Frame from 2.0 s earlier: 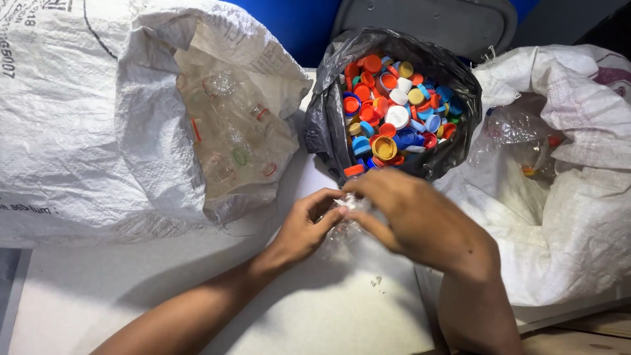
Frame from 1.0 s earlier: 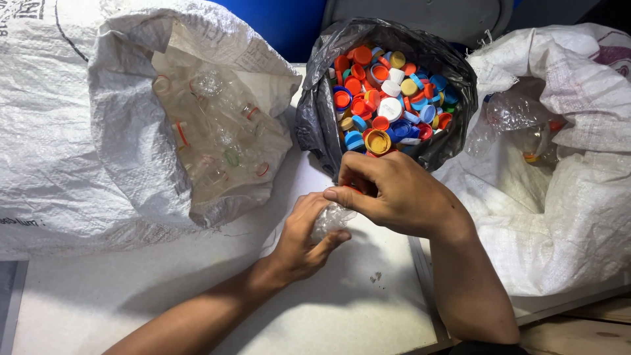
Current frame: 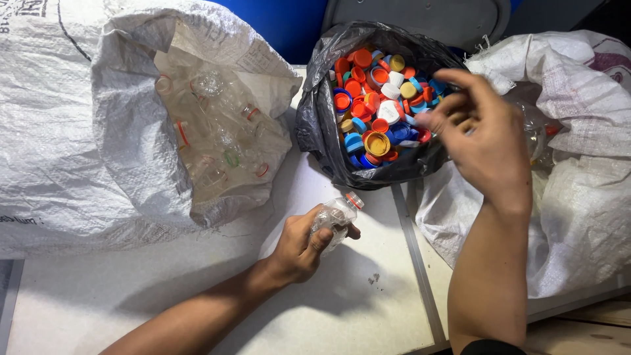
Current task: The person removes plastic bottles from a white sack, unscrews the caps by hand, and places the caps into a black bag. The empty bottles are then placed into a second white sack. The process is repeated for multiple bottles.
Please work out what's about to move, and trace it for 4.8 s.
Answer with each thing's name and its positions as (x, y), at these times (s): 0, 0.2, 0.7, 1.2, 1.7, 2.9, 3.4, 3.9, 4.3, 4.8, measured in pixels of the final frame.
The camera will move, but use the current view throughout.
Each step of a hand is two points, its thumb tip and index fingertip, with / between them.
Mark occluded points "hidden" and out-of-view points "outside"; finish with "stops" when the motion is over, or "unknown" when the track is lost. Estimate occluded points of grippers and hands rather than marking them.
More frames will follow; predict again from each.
small crumpled clear bottle with orange ring: (333, 219) (333, 218) (334, 222) (280, 137) (206, 99) (225, 100) stops
slim clear bottle with red ring: hidden hidden hidden hidden hidden (522, 113) (334, 202) (327, 226) stops
crimson red bottle cap: hidden hidden hidden hidden hidden (487, 127) (327, 168) (355, 181) (347, 186) (355, 188)
left hand: (328, 233)/(350, 226) (329, 232)/(348, 225) (324, 238)/(341, 219) (345, 216)/(316, 172) (342, 220)/(319, 181) (339, 209)/(328, 183) (316, 217)/(352, 204) (333, 221)/(354, 209) (326, 225)/(347, 220) (328, 222)/(354, 210)
right hand: (408, 134)/(419, 93) (392, 168)/(387, 127) (360, 227)/(346, 195) (316, 157)/(309, 130) (210, 87)/(201, 79) (551, 104)/(551, 105) (347, 270)/(345, 261) (343, 192)/(361, 181) (347, 200)/(341, 181) (377, 195)/(341, 179)

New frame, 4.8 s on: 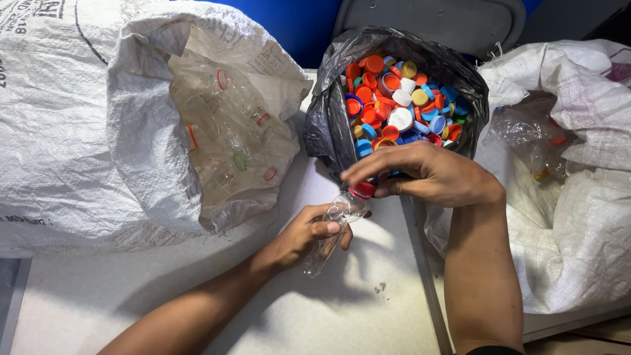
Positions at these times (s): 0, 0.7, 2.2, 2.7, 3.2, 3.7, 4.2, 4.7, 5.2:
slim clear bottle with red ring: (332, 231) (334, 228) (196, 98) stops
crimson red bottle cap: (363, 189) (404, 103) (391, 86) stops
flattened clear bottle: hidden hidden hidden (522, 129) (522, 129) (524, 138) (371, 202) (342, 224) (332, 226)
orange bottle cap: hidden hidden hidden (557, 145) (557, 145) (579, 134) (392, 171) (387, 193) (386, 205)
left hand: (335, 224)/(361, 212) (339, 226)/(361, 215) (323, 184)/(324, 168) (331, 190)/(326, 174) (329, 194)/(324, 175) (330, 195)/(325, 176) (341, 206)/(356, 187) (333, 203)/(351, 190) (322, 193)/(354, 199)
right hand: (386, 198)/(351, 181) (406, 116)/(417, 95) (186, 110)/(183, 117) (352, 130)/(337, 96) (503, 142)/(498, 137) (506, 136)/(510, 152) (368, 264)/(373, 254) (379, 204)/(387, 188) (392, 213)/(373, 198)

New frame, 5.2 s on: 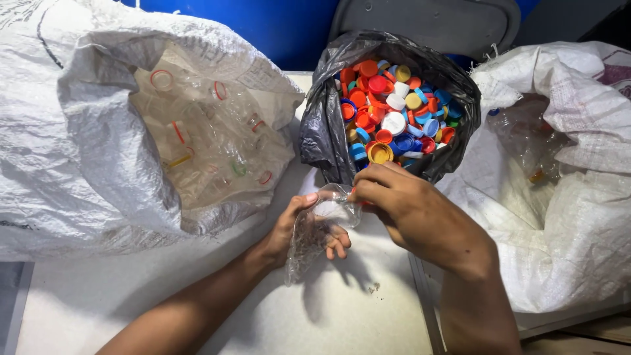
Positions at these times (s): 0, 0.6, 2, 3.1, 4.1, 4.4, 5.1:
flattened clear bottle: (315, 227) (317, 233) (241, 137) (181, 116) stops
large crumpled clear bottle: hidden hidden hidden hidden (538, 145) (485, 121) (353, 194)
orange bottle cap: hidden hidden hidden hidden (477, 156) (429, 121) (382, 158)
left hand: (309, 193)/(343, 199) (311, 199)/(344, 197) (220, 165)/(212, 112) (385, 290)/(388, 264) (356, 231)/(358, 218) (338, 215)/(355, 224) (334, 201)/(345, 182)
right hand: (377, 213)/(356, 198) (371, 194)/(363, 159) (239, 144)/(248, 127) (522, 132)/(540, 123) (576, 143)/(602, 132) (516, 139)/(530, 129) (376, 164)/(371, 146)

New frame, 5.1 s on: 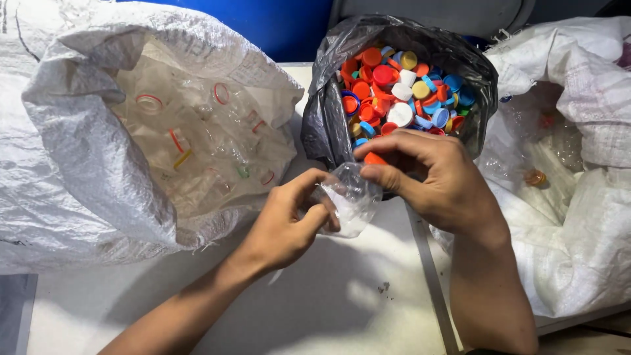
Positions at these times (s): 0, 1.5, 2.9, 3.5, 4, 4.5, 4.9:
large crumpled clear bottle: (345, 200) (335, 286) (328, 286) (345, 225) (159, 113) (161, 136) (161, 136)
left hand: (326, 208)/(338, 187) (355, 243)/(366, 240) (353, 243)/(362, 232) (295, 187)/(339, 195) (318, 189)/(340, 195) (321, 191)/(349, 208) (307, 183)/(339, 196)
right hand: (368, 170)/(363, 149) (439, 181)/(447, 134) (452, 137)/(448, 117) (410, 220)/(409, 194) (195, 107)/(213, 106) (231, 178)/(216, 108) (518, 147)/(542, 125)

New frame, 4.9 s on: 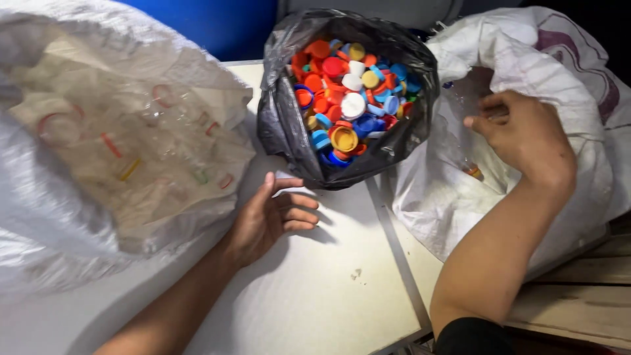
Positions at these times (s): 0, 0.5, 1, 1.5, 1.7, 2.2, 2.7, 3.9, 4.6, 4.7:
clear bottle with bright orange collar: (461, 133) (464, 112) (329, 187) (323, 197) (318, 198) (309, 201) (310, 199) (231, 177) (125, 175) (124, 178)
amber bottle cap: (474, 173) (486, 155) (438, 156) (368, 157) (355, 153) (373, 108) hidden hidden hidden hidden
left hand: (267, 175)/(302, 185) (261, 175)/(297, 188) (305, 234)/(253, 168) (307, 233)/(288, 196) (286, 220)/(288, 196) (267, 205)/(279, 192) (265, 202)/(279, 190) (296, 202)/(297, 208) (286, 206)/(291, 198) (286, 206)/(291, 196)
right hand: (460, 119)/(479, 96) (465, 128)/(482, 109) (369, 180)/(350, 156) (345, 141)/(366, 159) (342, 136)/(358, 147) (360, 132)/(364, 87) (351, 200)/(340, 169) (297, 171)/(300, 141) (150, 200)/(140, 185) (157, 204)/(153, 185)

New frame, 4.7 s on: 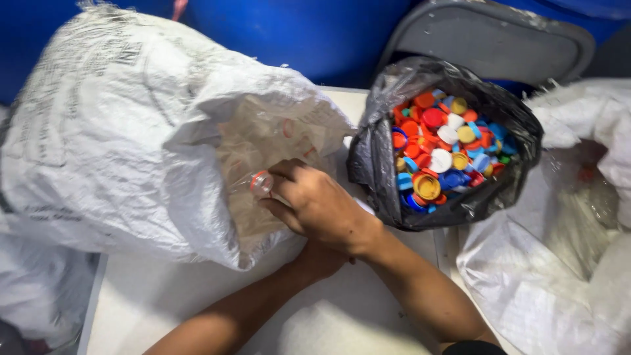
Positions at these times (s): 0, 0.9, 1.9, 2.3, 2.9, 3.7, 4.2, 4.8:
small clear bottle with red-orange ring: hidden hidden (354, 185) (358, 218) (369, 236) (361, 227) (363, 228) (268, 124)
orange bottle cap: hidden hidden (351, 154) (374, 194) (395, 221) hidden hidden hidden
left hand: (353, 224)/(361, 215) (363, 223)/(364, 229) (333, 219)/(330, 174) (352, 226)/(356, 201) (357, 243)/(361, 227) (347, 232)/(349, 228) (350, 232)/(353, 216) (351, 219)/(338, 187)
right hand: (265, 204)/(265, 187) (532, 188)/(541, 176) (360, 246)/(358, 218) (392, 202)/(396, 178) (378, 225)/(391, 219) (449, 185)/(440, 150) (380, 232)/(375, 207) (296, 148)/(291, 125)

